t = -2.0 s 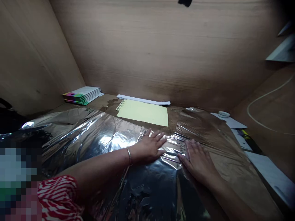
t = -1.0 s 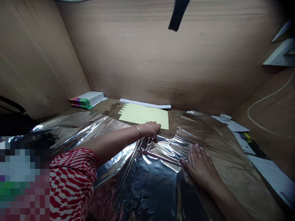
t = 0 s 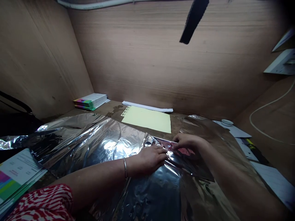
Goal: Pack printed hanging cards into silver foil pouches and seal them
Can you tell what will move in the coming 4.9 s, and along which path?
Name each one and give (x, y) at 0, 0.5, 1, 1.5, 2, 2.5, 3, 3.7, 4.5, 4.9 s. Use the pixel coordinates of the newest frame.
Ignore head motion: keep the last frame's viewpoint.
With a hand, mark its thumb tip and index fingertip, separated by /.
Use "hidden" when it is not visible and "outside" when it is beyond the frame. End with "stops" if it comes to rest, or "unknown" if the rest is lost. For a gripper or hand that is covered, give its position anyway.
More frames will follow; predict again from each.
folded silver foil sheet: (177, 161) (182, 138) (180, 213) (185, 219) outside (184, 214) (182, 210) outside (194, 206) (192, 198)
left hand: (167, 163)/(171, 159) (167, 151)/(158, 133) outside outside/(185, 220) (164, 192)/(170, 174) outside outside outside (173, 204)/(169, 207) (172, 199)/(169, 198)
right hand: (173, 150)/(175, 148) (197, 150)/(193, 148) (202, 202)/(188, 180) (165, 174)/(164, 156) (172, 168)/(168, 151) (205, 209)/(199, 198) outside outside outside outside

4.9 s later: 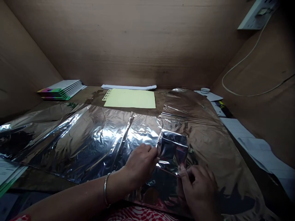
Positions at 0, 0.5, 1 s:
left hand: (157, 158)/(155, 159) (155, 172)/(164, 147) (159, 155)/(162, 154)
right hand: (181, 167)/(186, 180) (171, 174)/(174, 149) (178, 163)/(174, 150)

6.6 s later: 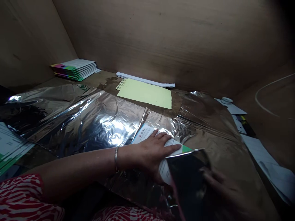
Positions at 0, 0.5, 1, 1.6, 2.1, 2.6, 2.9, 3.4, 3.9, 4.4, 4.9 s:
folded silver foil sheet: (190, 181) (200, 184) (201, 186) (201, 189) hidden hidden hidden hidden hidden hidden hidden
printed hanging card sleeve with rainbow header: (160, 149) (164, 156) (163, 157) (163, 158) (170, 162) (178, 156) (178, 153) (179, 153) (178, 148) stops
left hand: (162, 185)/(182, 145) (158, 185)/(182, 146) (159, 190)/(180, 146) (159, 191)/(180, 148) (166, 191)/(190, 153) (163, 166)/(177, 146) (181, 168)/(178, 147) (177, 163)/(178, 160) (173, 164)/(176, 160) (173, 165)/(175, 160) (179, 162)/(176, 158)
right hand: (207, 172)/(198, 168) (202, 163)/(200, 164) (216, 169)/(212, 172) (206, 188)/(204, 199) (177, 169)/(175, 170) (186, 182)/(183, 164) (179, 177)/(180, 164) (204, 197)/(195, 176) (190, 165)/(190, 158) (192, 179)/(183, 169) (186, 173)/(181, 166)

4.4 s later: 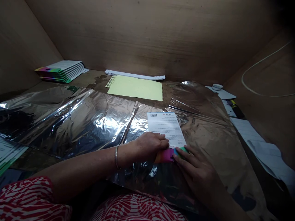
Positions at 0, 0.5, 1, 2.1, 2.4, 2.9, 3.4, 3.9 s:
printed hanging card sleeve with rainbow header: (167, 136) (167, 136) (166, 135) (154, 113) stops
yellow sticker backing sheet: (136, 88) (136, 88) (136, 88) (136, 86) (142, 84) (140, 88) (137, 87) (137, 86)
left hand: (164, 153)/(166, 148) (168, 149)/(166, 146) (165, 155)/(169, 141) (139, 105)/(138, 99) (131, 88)/(132, 92) (131, 86)/(134, 87) (134, 90)/(136, 90) (135, 90)/(137, 90)
right hand: (182, 163)/(174, 155) (176, 158)/(172, 153) (173, 155)/(169, 146) (152, 87)/(153, 87) (157, 85)/(157, 84) (161, 89)/(165, 89) (141, 92)/(140, 91) (137, 88)/(137, 89)

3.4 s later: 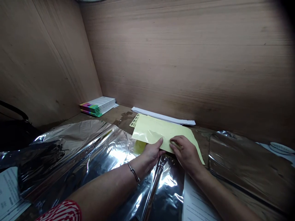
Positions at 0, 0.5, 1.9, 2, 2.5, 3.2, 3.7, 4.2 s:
printed hanging card sleeve with rainbow header: (202, 203) (202, 203) (202, 203) (202, 203) (202, 203) (202, 203) outside outside
left hand: (162, 138)/(163, 137) (163, 138)/(164, 138) (165, 138)/(165, 141) (164, 138)/(165, 140) (163, 139)/(164, 139) (164, 146)/(160, 145) outside outside
right hand: (171, 143)/(169, 141) (167, 139)/(166, 138) (169, 139)/(169, 140) (169, 139)/(169, 141) (169, 139)/(168, 140) outside outside outside

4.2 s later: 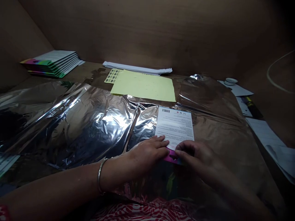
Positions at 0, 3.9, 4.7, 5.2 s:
large silver foil sheet: hidden (203, 109) (206, 108) (238, 123)
left hand: (162, 159)/(169, 152) (196, 74)/(193, 72) (207, 70)/(205, 69) (252, 86)/(233, 93)
right hand: (175, 151)/(176, 156) (201, 110)/(202, 103) (201, 110)/(201, 103) (275, 89)/(266, 85)

